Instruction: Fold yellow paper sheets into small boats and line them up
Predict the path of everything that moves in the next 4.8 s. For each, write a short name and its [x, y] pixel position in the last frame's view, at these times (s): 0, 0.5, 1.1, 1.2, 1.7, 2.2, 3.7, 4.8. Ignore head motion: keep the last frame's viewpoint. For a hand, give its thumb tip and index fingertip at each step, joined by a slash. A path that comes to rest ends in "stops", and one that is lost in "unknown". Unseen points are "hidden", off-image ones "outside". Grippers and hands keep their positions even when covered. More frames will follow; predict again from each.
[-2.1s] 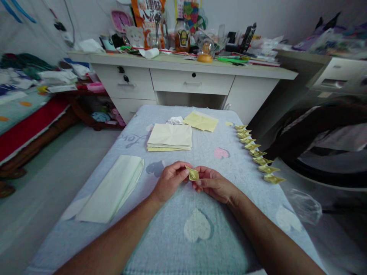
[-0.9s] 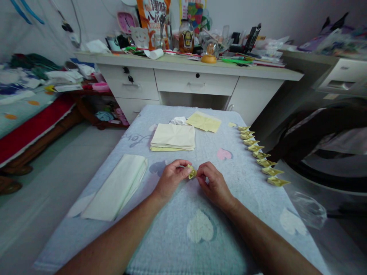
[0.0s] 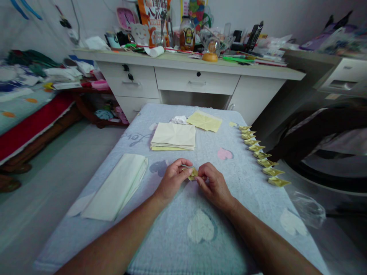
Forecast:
yellow paper boat: [193, 174] [195, 174] [195, 173] [197, 171] [195, 169] [195, 170] [201, 171] [196, 170]
left hand: [193, 169]/[191, 165] [196, 172]/[193, 167] [197, 177]/[195, 170] [197, 177]/[196, 170] [195, 173]/[193, 172] [197, 174]/[192, 173] [196, 173]/[199, 174] [200, 177]/[197, 173]
right hand: [197, 178]/[199, 181] [195, 178]/[197, 176] [199, 177]/[200, 174] [199, 176]/[201, 174] [200, 174]/[202, 170] [198, 176]/[196, 176] [203, 172]/[199, 180] [201, 173]/[198, 173]

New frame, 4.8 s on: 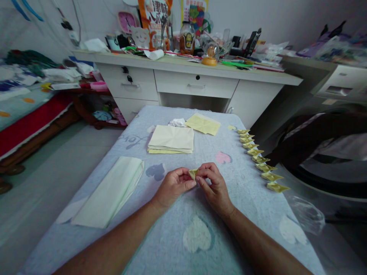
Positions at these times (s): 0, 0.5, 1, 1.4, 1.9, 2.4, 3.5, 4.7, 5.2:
yellow paper boat: [193, 174] [193, 174] [194, 174] [193, 171] [194, 172] [194, 177] [242, 129] stops
left hand: [197, 182]/[194, 178] [194, 180]/[195, 179] [195, 180]/[197, 177] [190, 174]/[193, 172] [189, 173]/[186, 165] [189, 176]/[190, 173] [188, 177]/[189, 169] [188, 179]/[191, 172] [188, 180]/[191, 175]
right hand: [198, 178]/[195, 178] [197, 178]/[194, 180] [198, 178]/[195, 178] [200, 179]/[198, 176] [206, 175]/[201, 175] [206, 176]/[201, 178] [251, 132]/[247, 131] [249, 127]/[246, 126] [250, 128]/[249, 126]

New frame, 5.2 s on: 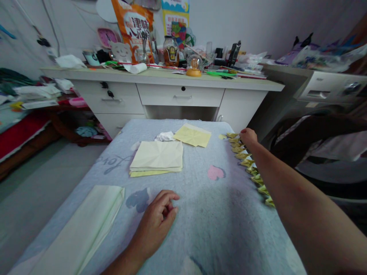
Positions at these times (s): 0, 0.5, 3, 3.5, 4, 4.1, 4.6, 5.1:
right hand: [242, 136]/[240, 134] [239, 139]/[238, 139] [246, 147]/[248, 148] [244, 148]/[245, 149] unknown

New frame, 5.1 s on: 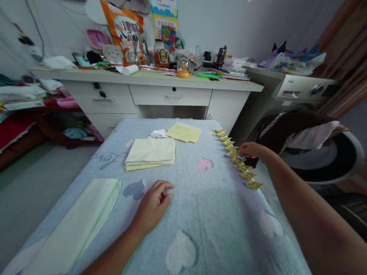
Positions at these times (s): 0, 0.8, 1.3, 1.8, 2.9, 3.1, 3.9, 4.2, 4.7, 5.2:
pale yellow creased paper sheet: [151, 150] [151, 150] [151, 150] [151, 150] [151, 150] [152, 150] [166, 163] [170, 184] [174, 186] [173, 187]
left hand: [171, 194]/[174, 189] [170, 194]/[174, 189] [170, 194]/[174, 189] [169, 193]/[173, 188] [160, 186]/[162, 182] [159, 185]/[162, 182] [152, 181]/[152, 168] [162, 186]/[158, 170] [162, 186]/[157, 171] [161, 184]/[159, 175]
right hand: [236, 152]/[240, 153] [241, 155]/[246, 157] [243, 158]/[246, 160] [205, 158]/[205, 159] [166, 158]/[167, 161] [165, 158]/[168, 160] [188, 170]/[192, 168] [189, 183]/[190, 178] [188, 181]/[193, 180] [188, 182]/[188, 174]

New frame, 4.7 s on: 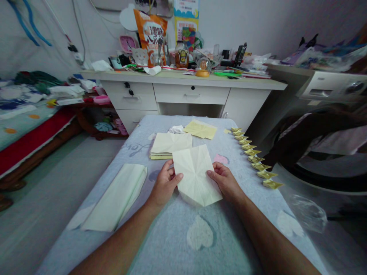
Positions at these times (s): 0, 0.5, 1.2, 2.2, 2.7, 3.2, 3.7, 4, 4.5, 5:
pale yellow creased paper sheet: [196, 174] [194, 175] [202, 180] [197, 174] stops
left hand: [184, 173]/[178, 161] [183, 172]/[180, 165] [180, 180]/[182, 176] [190, 189]/[190, 187] [184, 181]/[178, 161] [184, 182]/[188, 177] [182, 184]/[187, 178] [190, 187]/[198, 183] [198, 198]/[204, 184] [194, 195]/[200, 191]
right hand: [207, 172]/[211, 172] [207, 173]/[206, 166] [214, 174]/[214, 170] [208, 181]/[206, 180] [208, 177]/[208, 164] [207, 178]/[208, 167] [209, 176]/[211, 166] [209, 177]/[210, 165] [210, 178]/[211, 163] [204, 180]/[202, 170]

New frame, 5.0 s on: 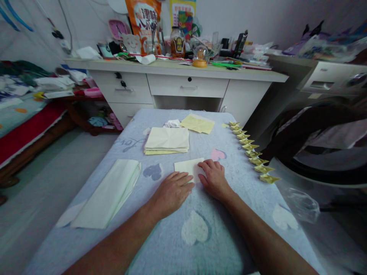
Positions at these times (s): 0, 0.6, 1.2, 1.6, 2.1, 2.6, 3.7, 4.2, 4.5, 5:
left hand: [190, 190]/[196, 187] [185, 188]/[184, 192] [183, 188]/[184, 182] [183, 184]/[186, 178] [181, 177]/[181, 180] [170, 164]/[169, 170] [178, 171]/[180, 165] [180, 173]/[178, 165] [181, 175]/[179, 167] [175, 177]/[180, 173]
right hand: [200, 175]/[198, 165] [206, 179]/[210, 154] [204, 185]/[197, 171] [200, 175]/[197, 176] [206, 170]/[206, 171] [208, 166]/[207, 167] [189, 194]/[189, 197] [191, 192]/[186, 185] [189, 195]/[187, 190] [190, 192]/[190, 195]

